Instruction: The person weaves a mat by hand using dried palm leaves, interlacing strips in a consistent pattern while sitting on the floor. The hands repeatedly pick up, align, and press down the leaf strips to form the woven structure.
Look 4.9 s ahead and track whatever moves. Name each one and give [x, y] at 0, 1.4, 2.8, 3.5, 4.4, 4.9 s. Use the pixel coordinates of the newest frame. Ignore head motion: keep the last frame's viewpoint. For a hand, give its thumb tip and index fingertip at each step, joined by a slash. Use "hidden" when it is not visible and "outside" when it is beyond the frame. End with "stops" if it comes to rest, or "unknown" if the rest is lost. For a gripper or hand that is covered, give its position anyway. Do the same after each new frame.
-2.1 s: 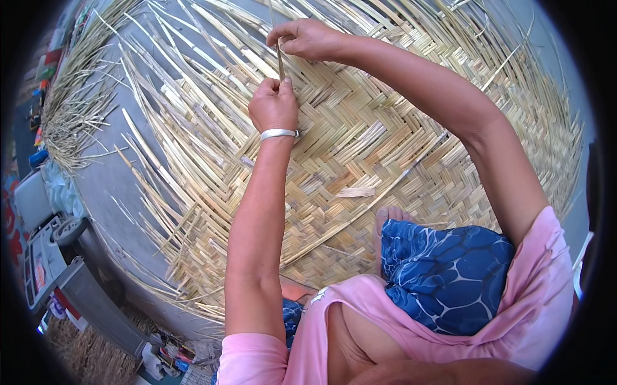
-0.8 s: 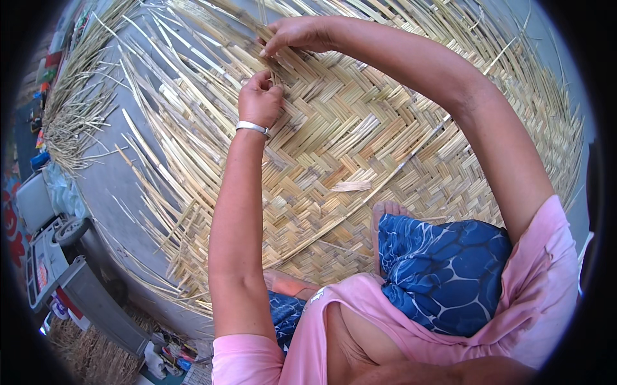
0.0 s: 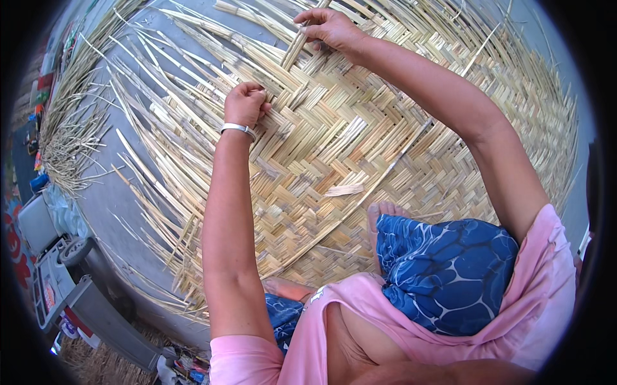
flat tan leaf strip: [295, 47] [273, 25] [292, 39] [294, 68] hidden hidden
short tan leaf strip: hidden hidden hidden [339, 17] [346, 9] [322, 3]
left hand: [264, 91]/[262, 87] [291, 50]/[287, 60] [295, 52]/[292, 60] [285, 72]/[283, 66] [344, 22]/[326, 30] [328, 15]/[316, 7]
right hand: [303, 33]/[296, 26] [301, 30]/[288, 23] [284, 26]/[280, 23] [333, 24]/[329, 21] outside outside

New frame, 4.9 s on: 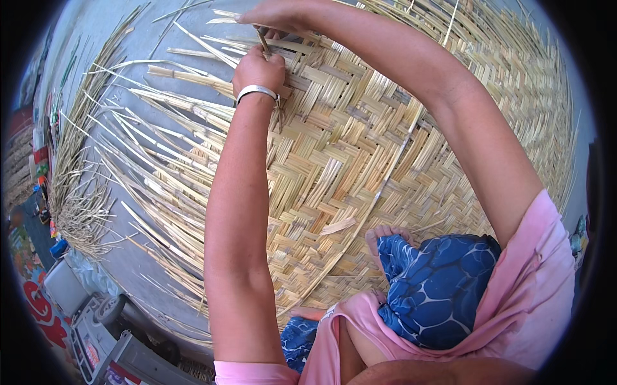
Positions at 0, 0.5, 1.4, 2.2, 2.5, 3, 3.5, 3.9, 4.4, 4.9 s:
short tan leaf strip: [265, 44] [267, 66] [279, 71] hidden hidden hidden hidden hidden hidden hidden
bunch of pointed leaf strips: [246, 21] [244, 26] [245, 25] [251, 32] [250, 33] [252, 37] [252, 36] [254, 39] [257, 40] hidden
left hand: [274, 56]/[262, 48] [260, 58]/[261, 65] [280, 60]/[277, 62] [293, 90]/[276, 76] [291, 82]/[269, 70] [299, 90]/[281, 75] [314, 89]/[281, 72] [315, 85]/[282, 70] [321, 84]/[291, 67] [249, 243]/[237, 229]
right hand: [238, 21]/[253, 32] [247, 34]/[258, 41] [261, 37]/[262, 36] [271, 50]/[266, 42] [269, 52]/[265, 39] [265, 52]/[272, 39] [281, 50]/[279, 39] [288, 58]/[281, 41] [295, 55]/[290, 35] [270, 82]/[243, 76]

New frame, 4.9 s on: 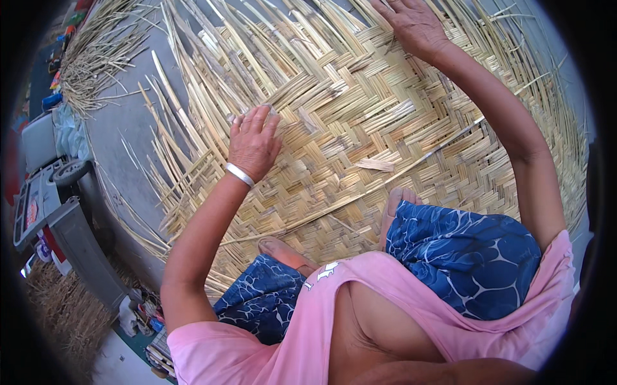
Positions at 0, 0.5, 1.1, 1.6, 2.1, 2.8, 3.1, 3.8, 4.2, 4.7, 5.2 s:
long greenish-tan leaf strip: hidden [203, 160] [212, 165] [198, 137] [198, 123] [202, 124] [205, 127] [206, 126] [210, 124] [212, 123] [210, 133]
left hand: [278, 138]/[276, 115] [201, 174]/[194, 168] [197, 182]/[197, 179] [185, 150]/[186, 148] [208, 135]/[200, 133] [208, 134]/[202, 135] [200, 134]/[198, 136] [202, 136]/[200, 137] [203, 133]/[205, 136] [203, 136]/[204, 141] [194, 146]/[197, 143]
right hand: [394, 17]/outside [372, 84]/[355, 70] [218, 157]/[221, 151] [213, 152]/[219, 147] [210, 149]/[218, 143] [210, 148]/[219, 141] [210, 149]/[219, 140] [211, 148]/[219, 139] [214, 145]/[221, 135] [216, 142]/[223, 134] [219, 147]/[223, 141]

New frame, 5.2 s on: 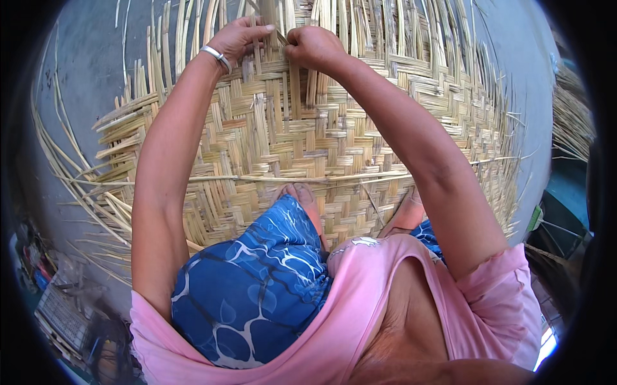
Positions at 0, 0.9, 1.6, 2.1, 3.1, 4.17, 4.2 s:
long greenish-tan leaf strip: [276, 32] [210, 61] [212, 46] [183, 68] [185, 70] hidden hidden
left hand: [272, 27]/[272, 28] [234, 56]/[236, 48] [228, 57]/[229, 45] [195, 71]/[193, 61] [211, 57]/[215, 55] [179, 76]/[185, 71] [178, 76]/[185, 70]
right hand: [291, 52]/[292, 49] [295, 71]/[289, 59] [333, 97]/[331, 77] [332, 96]/[335, 74] [290, 84]/[290, 56] [262, 61]/[254, 56] [256, 64]/[248, 58]

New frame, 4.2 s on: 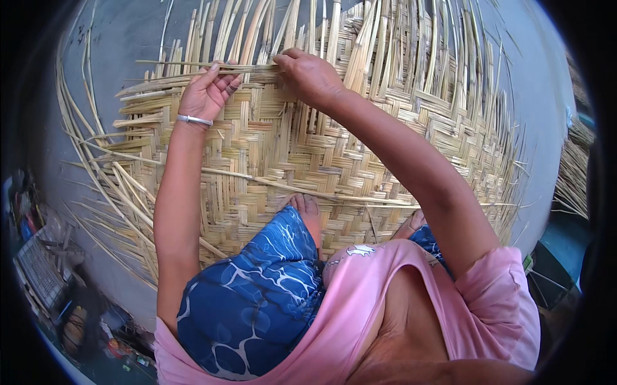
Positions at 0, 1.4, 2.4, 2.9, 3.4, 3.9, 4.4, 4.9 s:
split tan leaf strip: [236, 67] [234, 33] [184, 41] [176, 77] [145, 89] [145, 89] hidden hidden
short pale leaf strip: hidden hidden hidden hidden [199, 66] [212, 39] [225, 28] [232, 29]
left hand: [212, 67]/[220, 63] [248, 47]/[251, 40] [217, 43]/[219, 37] [199, 70]/[199, 64] [191, 64]/[193, 58] [197, 51]/[201, 44] [231, 51]/[223, 51] [230, 54]/[225, 51]
right hand: [290, 73]/[283, 66] [274, 68]/[273, 62] [280, 67]/[284, 66] [265, 65]/[263, 63] [221, 70]/[226, 68] [226, 61]/[233, 61] [230, 58]/[239, 56] [235, 58]/[244, 56]

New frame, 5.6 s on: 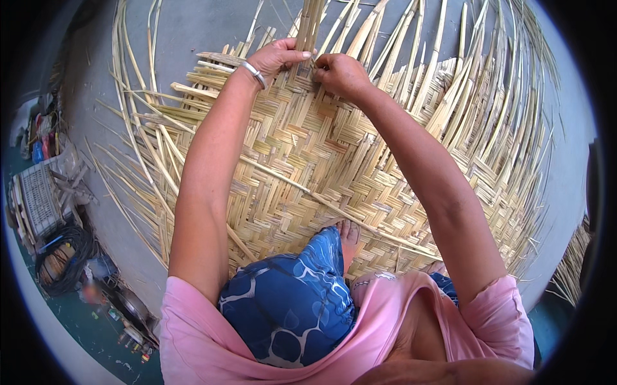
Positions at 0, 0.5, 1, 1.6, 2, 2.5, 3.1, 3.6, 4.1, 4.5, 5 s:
short pale leaf strip: [307, 54] [255, 48] [247, 61] stops
pair of long pale leaf strips: [128, 120] [128, 120] [128, 120] [128, 120] [128, 120] [128, 120] [117, 157] [116, 134] [104, 135] [107, 140] [107, 139]
left hand: [307, 56]/[313, 51] [282, 56]/[285, 51] [270, 64]/[272, 59] [296, 100]/[280, 78] [271, 115]/[250, 93] [187, 137]/[172, 139] [155, 132]/[156, 124] [141, 128]/[145, 124] [125, 135]/[126, 132] [127, 133]/[127, 131] [123, 131]/[126, 126]
right hand: [319, 74]/[318, 70] [322, 74]/[319, 75] [320, 111]/[313, 93] [350, 198]/[343, 182] [367, 193]/[353, 177] [375, 197]/[365, 181] [372, 202]/[366, 185] [373, 207]/[367, 188] stops

